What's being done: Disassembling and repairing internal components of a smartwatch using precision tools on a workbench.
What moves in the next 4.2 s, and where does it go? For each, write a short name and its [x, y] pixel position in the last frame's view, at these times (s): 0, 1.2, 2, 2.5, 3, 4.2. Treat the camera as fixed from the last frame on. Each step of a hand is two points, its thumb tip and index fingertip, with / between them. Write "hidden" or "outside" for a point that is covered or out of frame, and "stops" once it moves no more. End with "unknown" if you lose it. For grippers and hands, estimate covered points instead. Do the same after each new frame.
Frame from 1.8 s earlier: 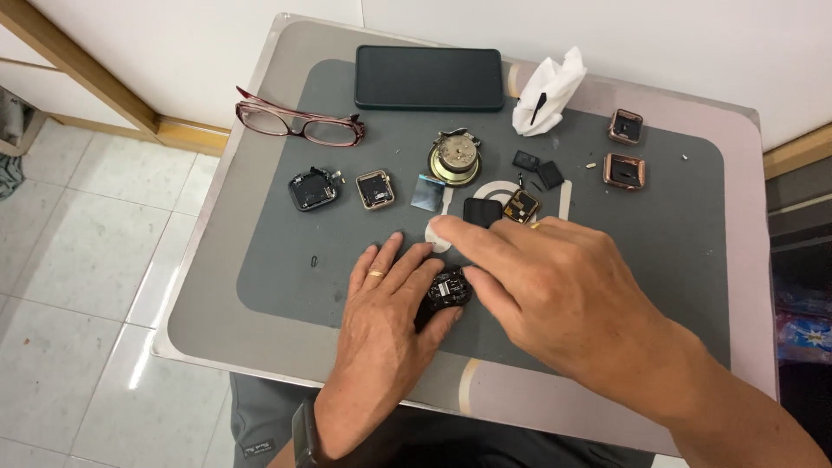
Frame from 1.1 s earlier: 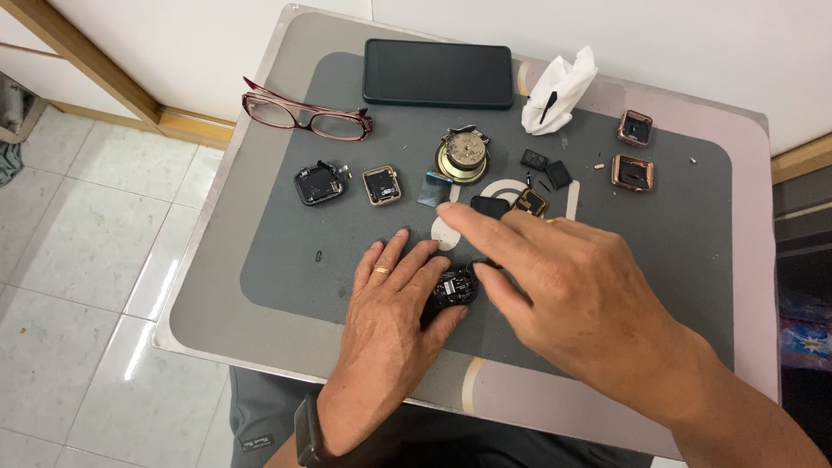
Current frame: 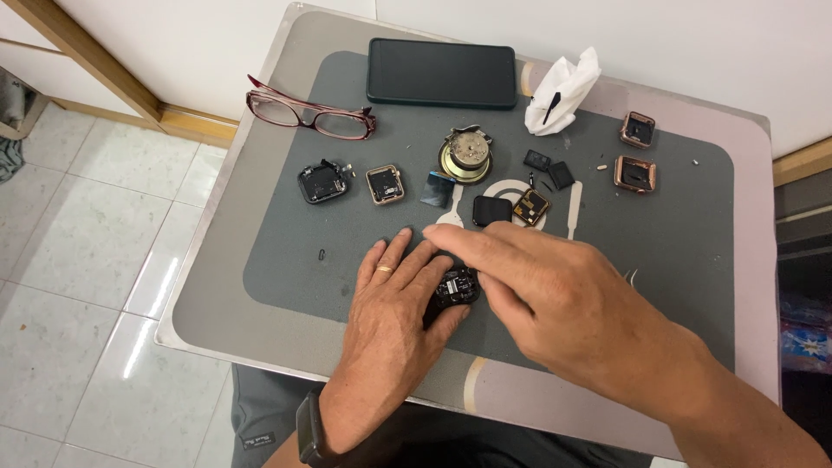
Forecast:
black precision screwdriver: hidden [587, 149] [637, 120] [593, 184] [582, 246] [514, 281]
left hand: [462, 311]/[449, 258] [481, 192]/[468, 175] [481, 135]/[454, 149] [457, 209]/[460, 180] [466, 316]/[451, 267] [465, 312]/[452, 267]
right hand: [485, 269]/[432, 227] [564, 136]/[567, 87] [619, 98]/[645, 49] [571, 185]/[555, 143] [561, 249]/[569, 195] [490, 276]/[498, 244]

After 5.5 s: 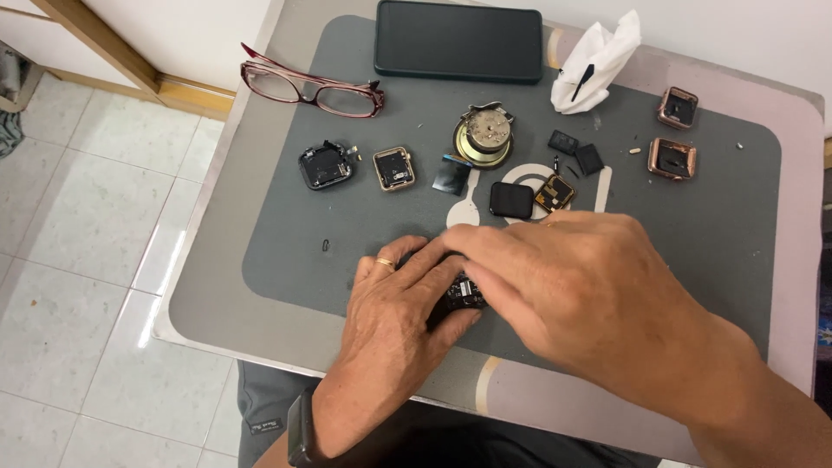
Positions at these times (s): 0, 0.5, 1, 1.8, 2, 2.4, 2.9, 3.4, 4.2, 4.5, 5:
left hand: [472, 314]/[466, 269] [475, 314]/[473, 251] [479, 307]/[472, 267] [475, 314]/[471, 256] [475, 311]/[466, 272] [477, 311]/[468, 271] [479, 309]/[471, 267] [476, 310]/[472, 267] [480, 307]/[471, 259] [473, 303]/[462, 274] [475, 305]/[461, 261]
right hand: [476, 246]/[455, 248] [497, 256]/[440, 228] [464, 263]/[445, 227] [489, 263]/[439, 224] [460, 253]/[451, 230] [455, 254]/[454, 231] [481, 268]/[436, 244] [498, 270]/[434, 249] [474, 271]/[442, 244] [484, 272]/[427, 257] [508, 262]/[517, 300]

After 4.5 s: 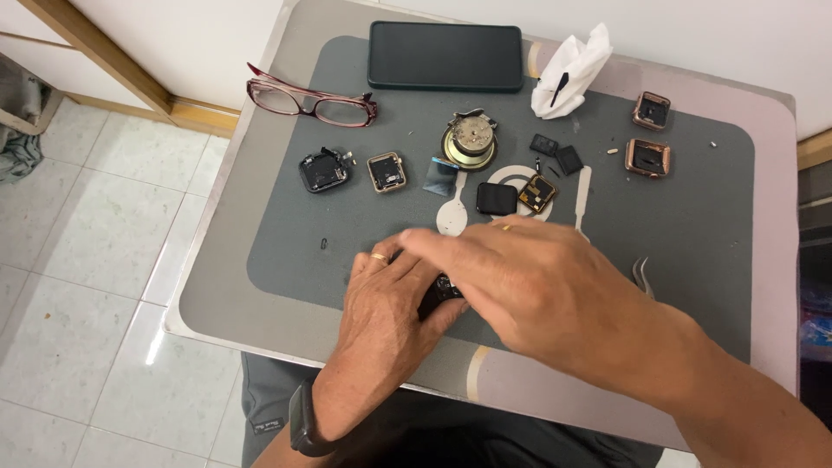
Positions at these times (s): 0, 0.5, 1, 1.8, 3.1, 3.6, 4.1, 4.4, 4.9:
left hand: [461, 296]/[449, 268] [462, 297]/[449, 256] [449, 294]/[449, 261] [463, 295]/[453, 259] [455, 296]/[443, 282] [463, 297]/[446, 250] [464, 303]/[458, 262] [463, 303]/[460, 262] [466, 300]/[465, 253]
right hand: [461, 256]/[408, 242] [483, 247]/[492, 281] [484, 255]/[428, 217] [501, 269]/[437, 222] [484, 246]/[419, 232] [464, 247]/[417, 244] [479, 260]/[417, 237] [476, 263]/[420, 237] [458, 261]/[430, 239]

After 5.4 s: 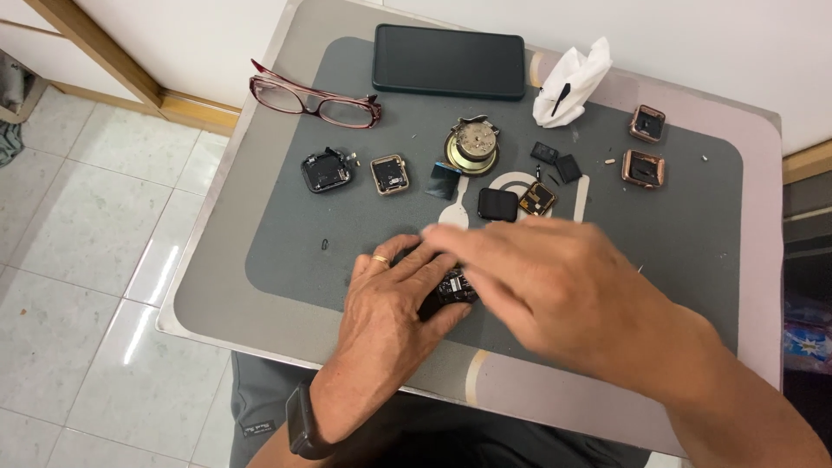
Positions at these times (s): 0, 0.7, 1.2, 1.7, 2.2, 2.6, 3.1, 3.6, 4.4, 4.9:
left hand: [464, 306]/[459, 254] [461, 306]/[451, 273] [462, 309]/[461, 257] [457, 307]/[450, 274] [461, 309]/[461, 254] [462, 310]/[463, 254] [462, 308]/[451, 274] [463, 310]/[461, 253] [465, 304]/[461, 258] [469, 310]/[461, 264]
right hand: [471, 263]/[432, 233] [483, 272]/[423, 244] [470, 248]/[454, 241] [494, 273]/[429, 258] [466, 243]/[468, 259] [470, 251]/[453, 240] [480, 273]/[427, 260] [470, 255]/[453, 239] [472, 262]/[432, 239] [457, 251]/[441, 237]

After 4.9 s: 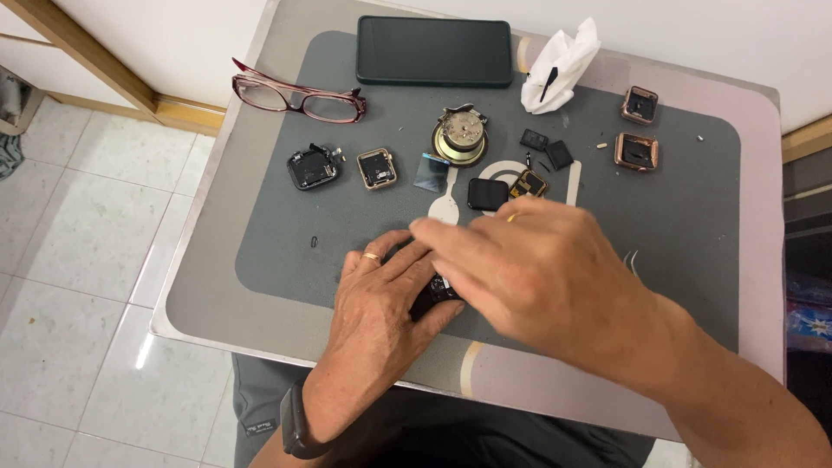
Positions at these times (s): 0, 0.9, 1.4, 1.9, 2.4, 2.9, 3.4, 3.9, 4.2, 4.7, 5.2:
left hand: [462, 303]/[452, 256] [456, 294]/[442, 267] [460, 305]/[449, 257] [458, 300]/[441, 271] [460, 305]/[451, 255] [462, 308]/[447, 257] [459, 307]/[452, 259] [456, 305]/[446, 268] [460, 303]/[444, 273] [460, 306]/[444, 259] [461, 305]/[455, 253]
right hand: [442, 244]/[424, 229] [463, 255]/[391, 240] [449, 253]/[428, 216] [460, 266]/[404, 243] [454, 241]/[436, 231] [476, 248]/[446, 245] [444, 246]/[428, 226] [469, 269]/[413, 266] [463, 261]/[411, 252] [461, 267]/[486, 277] [449, 246]/[416, 222]

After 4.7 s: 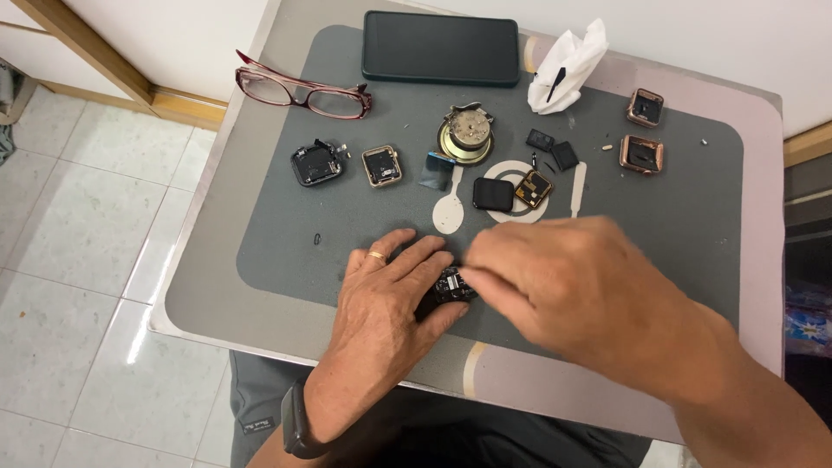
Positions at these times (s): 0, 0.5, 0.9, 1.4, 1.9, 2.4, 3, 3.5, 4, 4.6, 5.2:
right hand: [468, 268]/[493, 279] [457, 247]/[425, 222] [469, 260]/[413, 224] [441, 253]/[431, 241] [465, 258]/[412, 231] [442, 247]/[439, 241] [457, 247]/[429, 238] [441, 245]/[449, 255] [476, 269]/[399, 241] [451, 245]/[439, 236] [469, 265]/[472, 272]

